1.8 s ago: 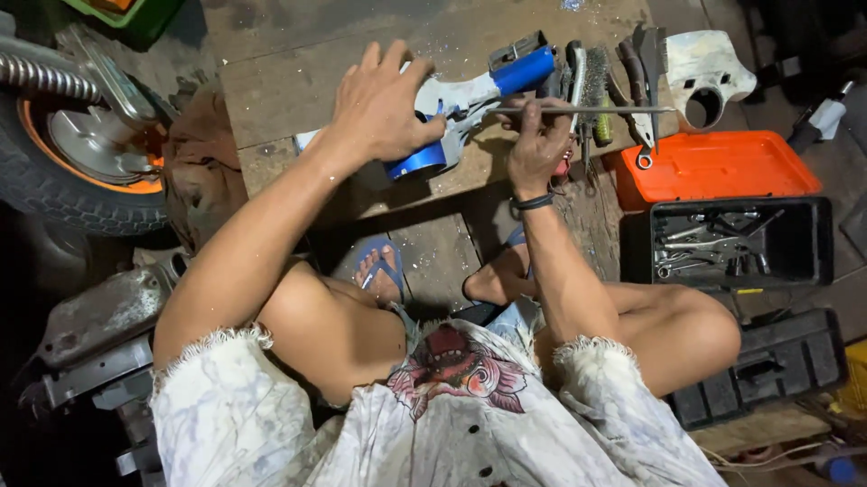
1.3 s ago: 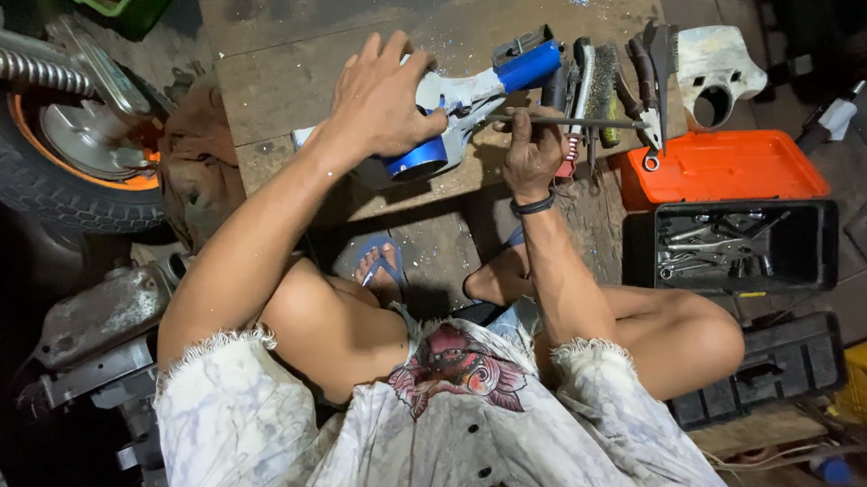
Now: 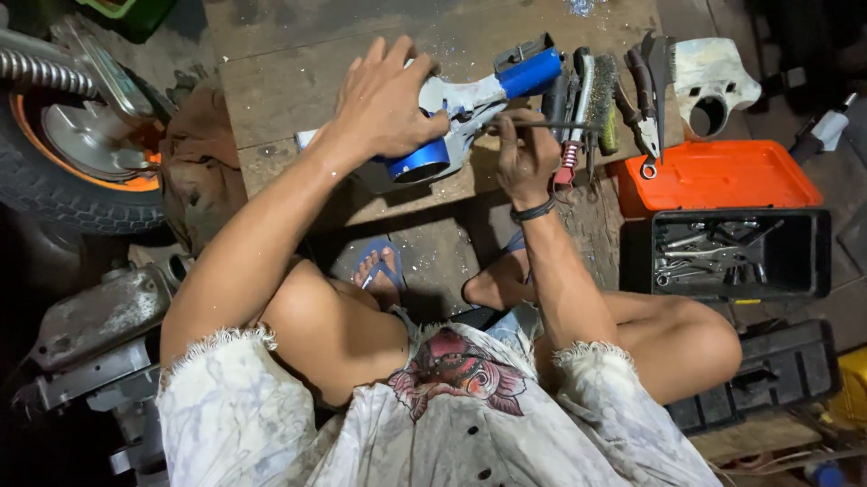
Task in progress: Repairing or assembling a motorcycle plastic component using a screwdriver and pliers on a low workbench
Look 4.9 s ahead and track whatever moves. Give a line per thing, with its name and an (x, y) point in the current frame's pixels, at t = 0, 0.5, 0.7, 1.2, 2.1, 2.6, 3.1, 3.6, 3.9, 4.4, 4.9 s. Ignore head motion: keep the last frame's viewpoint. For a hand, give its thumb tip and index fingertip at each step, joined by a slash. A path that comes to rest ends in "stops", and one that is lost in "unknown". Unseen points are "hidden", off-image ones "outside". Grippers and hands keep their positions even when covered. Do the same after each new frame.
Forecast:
long thin metal file: (545, 124) (582, 130) (573, 128) (569, 129) (525, 144) (557, 143) (568, 148) (549, 152) (544, 163) (533, 178) (531, 178)
right hand: (513, 119)/(511, 116) (533, 117)/(530, 117) (527, 118)/(527, 117) (522, 120)/(520, 117) (502, 129)/(499, 122) (520, 127)/(515, 122) (532, 126)/(529, 117) (514, 129)/(508, 121) (508, 131)/(502, 125) (500, 133)/(497, 127) (500, 133)/(497, 128)

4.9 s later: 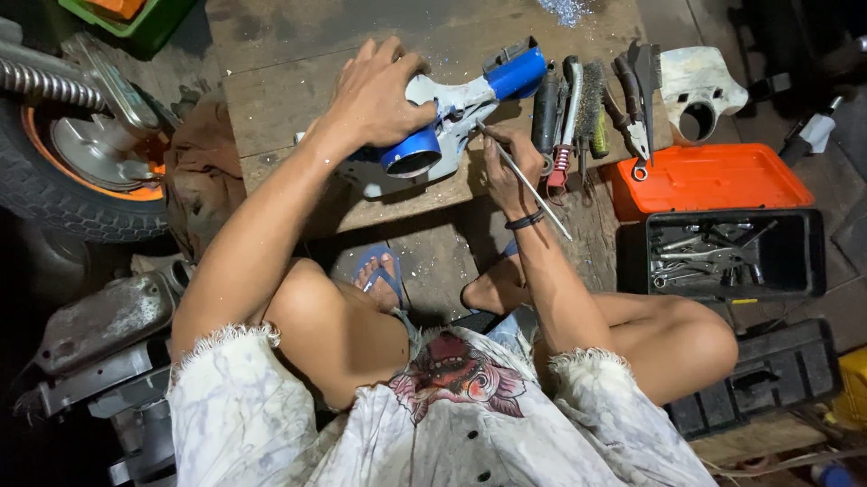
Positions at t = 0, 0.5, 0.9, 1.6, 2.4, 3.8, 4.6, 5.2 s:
long thin metal file: (524, 180) (524, 182) (521, 184) (521, 184) (515, 177) (492, 179) (492, 181) (494, 189)
left hand: (431, 111)/(426, 67) (431, 109)/(425, 66) (428, 102)/(425, 66) (425, 103)/(428, 61) stops
right hand: (492, 137)/(490, 132) (491, 136)/(490, 130) (489, 137)/(487, 132) (489, 136)/(487, 129) (475, 130)/(484, 122) (453, 129)/(458, 137) stops

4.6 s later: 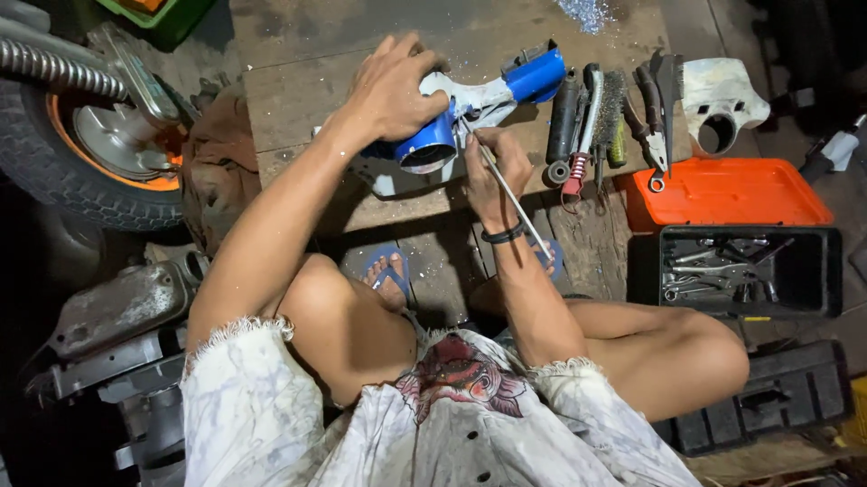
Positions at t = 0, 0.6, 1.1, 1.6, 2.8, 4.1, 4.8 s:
long thin metal file: (507, 188) (509, 196) (508, 193) (493, 192) (487, 188) (516, 170) (536, 165)
right hand: (475, 136)/(478, 141) (473, 140)/(478, 141) (475, 135)/(477, 138) (468, 138)/(471, 142) (466, 135)/(469, 140) (467, 126)/(472, 131) (492, 113)/(496, 113)

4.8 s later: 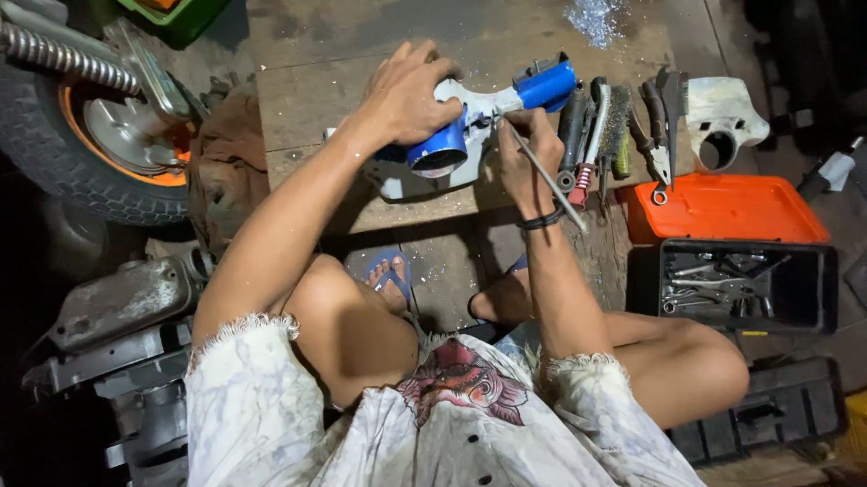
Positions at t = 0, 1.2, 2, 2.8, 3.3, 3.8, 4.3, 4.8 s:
long thin metal file: (543, 173) (528, 173) (519, 196) (499, 193) stops
right hand: (502, 121)/(506, 121) (483, 142)/(481, 137) (479, 157)/(483, 155) (469, 145)/(479, 152) (471, 144)/(482, 150) stops

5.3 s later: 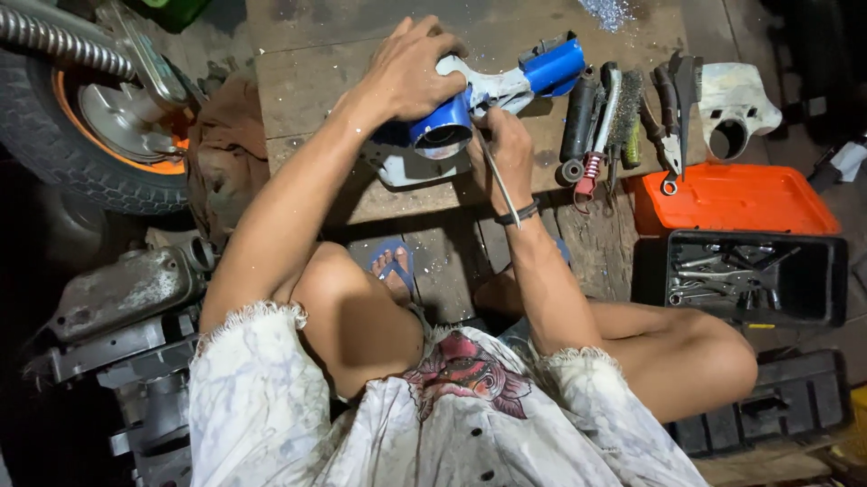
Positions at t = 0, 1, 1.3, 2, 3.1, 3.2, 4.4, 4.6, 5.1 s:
blue and white scooter handlebar housing: (447, 101) (444, 102) (446, 107) (437, 107) (424, 76) stops
long thin metal file: (497, 177) (508, 199) (532, 193) (677, 116) (627, 180) (624, 181) (633, 186) stops
left hand: (458, 78)/(463, 53) (457, 74)/(461, 52) (449, 61)/(456, 46) (425, 32)/(436, 40) (403, 77)/outside (400, 80)/outside (391, 81)/(377, 1) stops
right hand: (469, 128)/(487, 138) (468, 137)/(477, 131) (495, 141)/(501, 135) (616, 38)/(609, 25) (601, 156)/(608, 136) (599, 157)/(610, 140) (605, 162)/(612, 134) stops

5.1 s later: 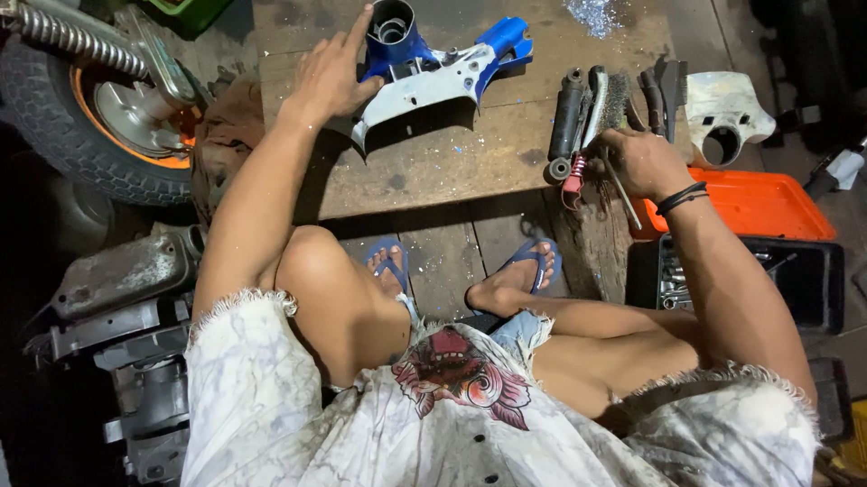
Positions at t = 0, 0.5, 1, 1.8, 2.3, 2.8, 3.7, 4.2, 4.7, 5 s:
blue and white scooter handlebar housing: (415, 78) (415, 78) (415, 78) (415, 78) (415, 78) (415, 78) (414, 72) (402, 46) (404, 31) (396, 32)
long thin metal file: (619, 187) (619, 189) (617, 193) (628, 173) (630, 171) (630, 174) (612, 97) (646, 56) (607, 67) (591, 71)
left hand: (380, 81)/(368, 7) (357, 94)/(349, 45) (348, 95)/(341, 60) (350, 95)/(344, 60) (370, 76)/(402, 60) (383, 74)/(394, 80) (411, 91)/(434, 62) (394, 28)/(400, 33) outside outside
right hand: (595, 159)/(602, 140) (592, 160)/(600, 137) (596, 161)/(599, 137) (596, 152)/(596, 136) (594, 150)/(599, 139) (592, 154)/(605, 141) (610, 122)/(616, 119) (608, 119)/(604, 99) (603, 140)/(604, 127) (595, 122)/(593, 114)

